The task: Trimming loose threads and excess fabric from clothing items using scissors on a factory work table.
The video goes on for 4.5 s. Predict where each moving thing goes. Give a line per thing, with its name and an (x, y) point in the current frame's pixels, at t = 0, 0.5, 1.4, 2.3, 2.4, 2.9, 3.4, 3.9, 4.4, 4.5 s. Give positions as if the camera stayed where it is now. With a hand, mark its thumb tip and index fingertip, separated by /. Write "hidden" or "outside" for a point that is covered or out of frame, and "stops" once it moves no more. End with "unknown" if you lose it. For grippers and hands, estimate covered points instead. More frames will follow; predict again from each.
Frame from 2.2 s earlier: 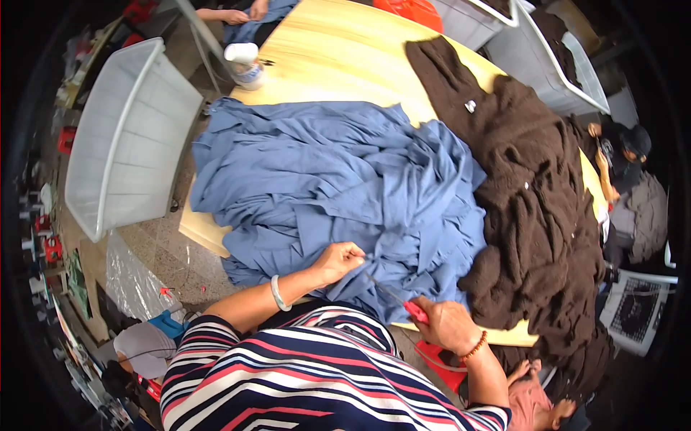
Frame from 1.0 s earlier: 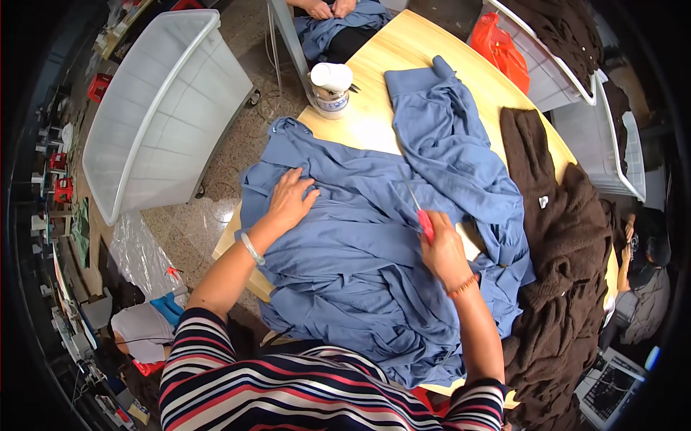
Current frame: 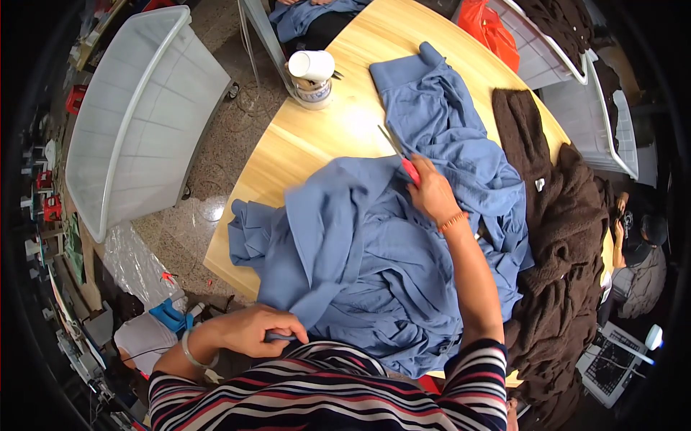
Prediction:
red-handled scissors: (405, 162) (412, 170) (486, 267) (435, 337) (429, 338) (417, 338) (372, 330) (419, 348) (420, 359) (413, 366)
blue polo shirt: (340, 221) (344, 214) (390, 270) (378, 273) (368, 272) (372, 263) (367, 249) (377, 259) (372, 258) (371, 254)
left hand: (282, 342)/(300, 335) (278, 286)/(275, 266) (344, 330)/(342, 308) (275, 299)/(276, 294) (249, 292)/(248, 286) (331, 286)/(334, 287) (335, 282)/(329, 278) (351, 332)/(344, 311) (351, 340)/(345, 334) (352, 330)/(343, 332)
right hand: (411, 183)/(413, 161) (419, 189)/(421, 172) (481, 288)/(489, 270) (439, 350)/(440, 335) (435, 351)/(436, 337) (422, 355)/(424, 339) (387, 344)/(393, 329) (425, 364)/(428, 346) (425, 372)/(427, 357) (422, 378)/(424, 363)

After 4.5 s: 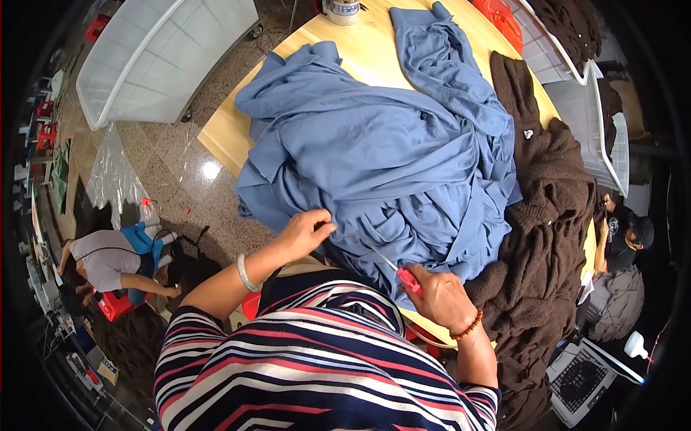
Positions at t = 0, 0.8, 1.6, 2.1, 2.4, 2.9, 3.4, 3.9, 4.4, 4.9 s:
red-handled scissors: (398, 272) (371, 268) (376, 256) (360, 206) (498, 64) (423, 131) (446, 217) (407, 215) (325, 216) (360, 173)
blue polo shirt: (367, 151) (376, 149) (373, 142) (398, 140) (455, 68) (450, 76) stops
blue polo shirt: hidden hidden hidden hidden (346, 103) (336, 120) (356, 172) (363, 167) (358, 160) (359, 140)
left hand: (334, 227)/(324, 229) (318, 183)/(324, 183) (330, 198)/(331, 203) (361, 109)/(345, 117) outside (292, 76)/(291, 64) (250, 205)/(252, 197) (298, 148)/(297, 144) (295, 161)/(295, 161) (308, 115)/(309, 121)
right hand: (408, 290)/(411, 270) (383, 277)/(391, 264) (388, 270)/(394, 255) (371, 216)/(372, 201) (493, 80)/(500, 66) (419, 150)/(426, 129) (449, 236)/(446, 211) (410, 236)/(411, 207) (336, 227)/(340, 210) (362, 198)/(361, 172)

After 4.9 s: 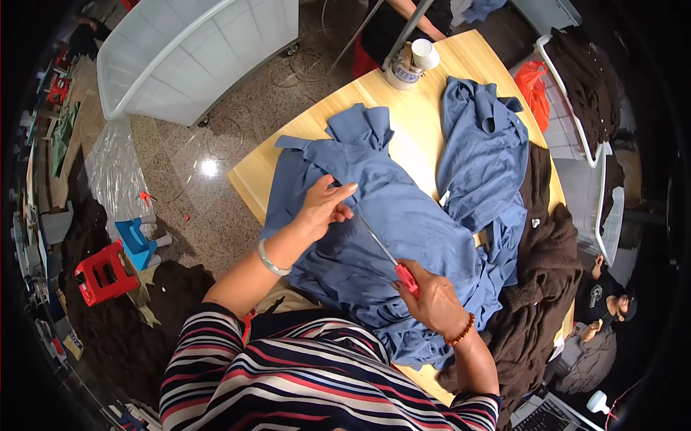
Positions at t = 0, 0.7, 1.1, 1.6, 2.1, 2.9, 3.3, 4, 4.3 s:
red-handled scissors: (397, 265) (375, 224) (378, 284) (370, 270) (342, 302) (441, 238) (431, 243) (386, 291) (396, 279)
blue polo shirt: (394, 221) (376, 215) (395, 228) (389, 223) (391, 226) (478, 204) stops
left hand: (351, 186)/(348, 188) (345, 196)/(343, 200) (335, 226)/(325, 224) (313, 227)/(307, 221) (319, 216)/(314, 210) (334, 194)/(336, 185) (342, 150)/(343, 147) (345, 209)/(344, 209) (349, 202)/(347, 204)
right hand: (396, 288)/(398, 264) (379, 243)/(385, 229) (382, 299)/(387, 282) (373, 289)/(378, 273) (355, 314)/(350, 295) (438, 258)/(446, 237) (427, 268)/(436, 242) (394, 304)/(395, 286) (397, 296)/(400, 276)

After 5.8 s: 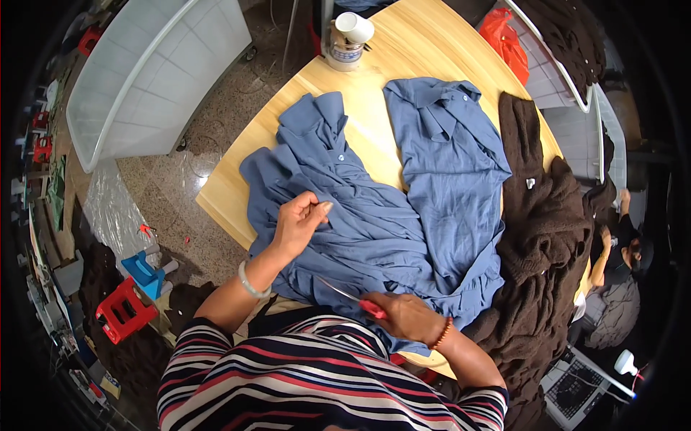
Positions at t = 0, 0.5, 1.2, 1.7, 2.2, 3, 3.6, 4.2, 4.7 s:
red-handled scissors: (362, 303) (505, 177) (414, 250) (390, 303) (360, 308) (371, 221) (385, 283) (359, 292) (508, 167)
blue polo shirt: (362, 232) (487, 186) (481, 209) (481, 209) (481, 209) (481, 209) (481, 209) (481, 209) hidden
blue polo shirt: hidden (351, 217) (375, 220) (365, 234) (366, 241) (351, 246) (366, 239) (370, 240) (474, 187)
left hand: (332, 207)/(325, 214) (507, 214)/(518, 187) (329, 193)/(325, 181) (324, 241)/(319, 238) (319, 245)/(315, 242) (347, 206)/(348, 207) (329, 255)/(326, 247) (322, 237)/(320, 235) (455, 202)/(460, 182)
right hand: (373, 316)/(366, 296) (491, 200)/(497, 181) (416, 268)/(418, 240) (399, 317)/(394, 295) (375, 315)/(373, 298) (376, 240)/(382, 221) (389, 301)/(391, 283) (368, 305)/(367, 285) (489, 178)/(493, 174)

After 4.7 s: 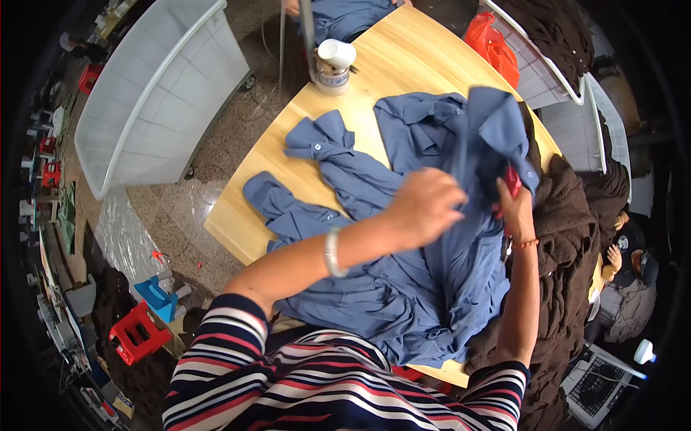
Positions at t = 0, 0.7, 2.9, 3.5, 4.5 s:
red-handled scissors: (510, 176) (439, 240) (397, 268) (396, 241) (361, 300)
blue polo shirt: (367, 189) (359, 249) (362, 230) (362, 225) (360, 233)
left hand: (453, 215)/(456, 195) (320, 284)/(334, 260) (335, 197)/(335, 200) (347, 190)/(345, 196) (312, 246)/(309, 241)
right hand: (491, 189)/(495, 184) (440, 256)/(444, 233) (402, 286)/(402, 266) (398, 260)/(401, 241) (377, 312)/(376, 298)

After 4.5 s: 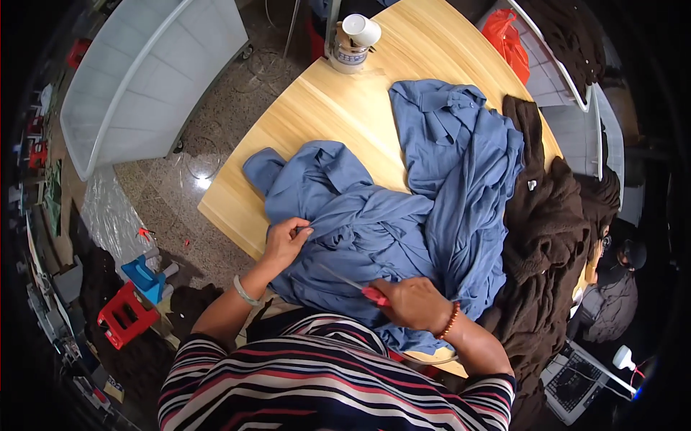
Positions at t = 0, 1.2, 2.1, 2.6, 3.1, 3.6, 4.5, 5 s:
red-handled scissors: (365, 290) (422, 241) (427, 259) (386, 326) (395, 304) (385, 299) (370, 239) (374, 245)
blue polo shirt: (356, 215) (457, 164) stops
blue polo shirt: hidden (346, 258) (351, 260) (355, 256) (356, 254) (358, 249) (343, 252) (340, 256)
left hand: (310, 231)/(306, 225) (264, 267)/(265, 264) (319, 267)/(321, 260) (332, 242)/(337, 250) (331, 252)/(331, 247) (339, 232)/(334, 234) (315, 196)/(308, 199) (319, 198)/(316, 200)
right hand: (381, 302)/(379, 287) (426, 260)/(425, 236) (427, 276)/(429, 254) (402, 331)/(395, 315) (403, 318)/(400, 298) (398, 310)/(397, 296) (379, 255)/(381, 241) (385, 264)/(389, 252)

